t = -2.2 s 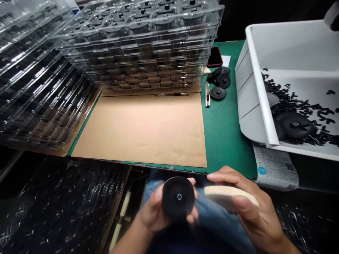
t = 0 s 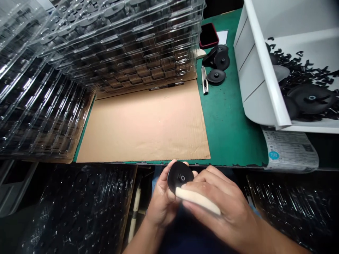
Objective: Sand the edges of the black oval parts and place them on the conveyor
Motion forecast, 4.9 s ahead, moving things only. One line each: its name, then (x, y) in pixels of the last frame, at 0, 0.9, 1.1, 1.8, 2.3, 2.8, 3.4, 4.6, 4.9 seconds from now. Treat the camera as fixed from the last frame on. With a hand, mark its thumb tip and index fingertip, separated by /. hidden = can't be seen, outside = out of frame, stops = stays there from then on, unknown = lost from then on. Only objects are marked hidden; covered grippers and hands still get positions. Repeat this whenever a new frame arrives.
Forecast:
cream sanding sponge: (198, 200) (220, 198) (222, 189) (205, 180) (207, 208) (217, 192) (198, 186) (195, 222) (208, 208)
black oval plastic part: (181, 179) (179, 184) (183, 190) (185, 191) (181, 181) (180, 185) (183, 189) (180, 177) (171, 189)
left hand: (175, 193)/(175, 163) (168, 187)/(180, 165) (169, 176)/(195, 176) (180, 215)/(180, 165) (178, 199)/(175, 162) (168, 191)/(181, 165) (175, 191)/(189, 169) (178, 195)/(173, 163) (155, 193)/(172, 167)
right hand: (185, 200)/(178, 191) (210, 198)/(202, 185) (210, 195)/(202, 181) (202, 182)/(190, 173) (192, 207)/(184, 198) (206, 191)/(198, 180) (196, 182)/(184, 175) (182, 225)/(174, 175) (202, 205)/(176, 197)

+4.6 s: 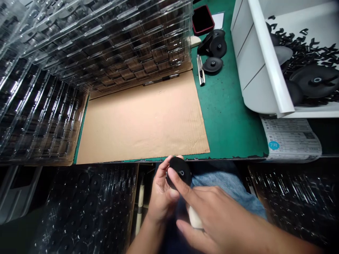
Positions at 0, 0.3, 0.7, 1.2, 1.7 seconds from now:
cream sanding sponge: (195, 217) (209, 203) (218, 187) (226, 200) (225, 190)
black oval plastic part: (179, 174) (170, 186) (177, 192) (182, 192) (184, 194)
left hand: (177, 192)/(171, 159) (153, 191)/(171, 163) (158, 191)/(180, 169) (162, 188)/(181, 167) (166, 179)/(183, 165)
right hand: (184, 220)/(172, 172) (203, 199)/(175, 194) (199, 185)/(189, 173) (200, 187)/(194, 188) (201, 187)/(200, 196)

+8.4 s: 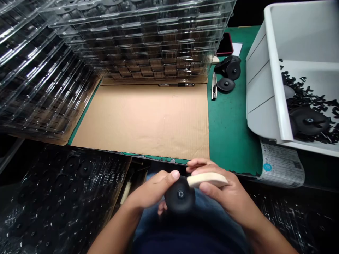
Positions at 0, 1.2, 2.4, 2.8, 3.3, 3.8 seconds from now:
cream sanding sponge: (208, 180) (199, 182) (196, 182) (193, 193) (196, 198) (200, 191)
black oval plastic part: (180, 195) (177, 182) (179, 179) (182, 171) (179, 170) (178, 188)
left hand: (180, 170)/(169, 206) (167, 166)/(185, 193) (167, 166)/(189, 180) (175, 176)/(183, 156) (171, 169)/(179, 157) (182, 164)/(184, 197)
right hand: (196, 188)/(190, 181) (192, 181)/(186, 170) (187, 180)/(182, 169) (182, 190)/(177, 181) (186, 193)/(181, 184) (189, 190)/(185, 181)

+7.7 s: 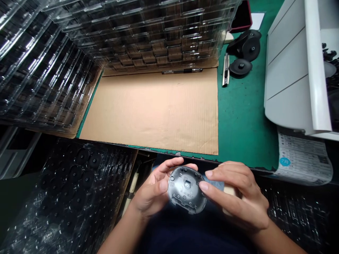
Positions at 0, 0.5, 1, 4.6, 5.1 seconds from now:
cream sanding sponge: (229, 195) (220, 183) (210, 181) hidden hidden
black oval plastic part: (187, 189) (189, 181) (190, 183) hidden hidden
left hand: (167, 182)/(182, 160) (170, 176)/(197, 189) (180, 181)/(189, 205) unknown
right hand: (207, 186)/(201, 186) (199, 174)/(206, 189) (186, 181)/(200, 187) unknown

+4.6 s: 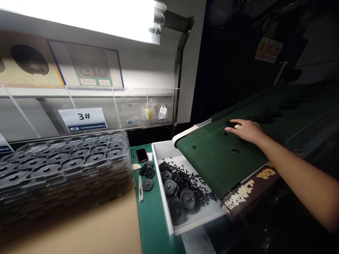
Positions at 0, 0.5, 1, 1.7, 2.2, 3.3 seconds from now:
black oval plastic part: (232, 125) (188, 205) outside outside outside outside

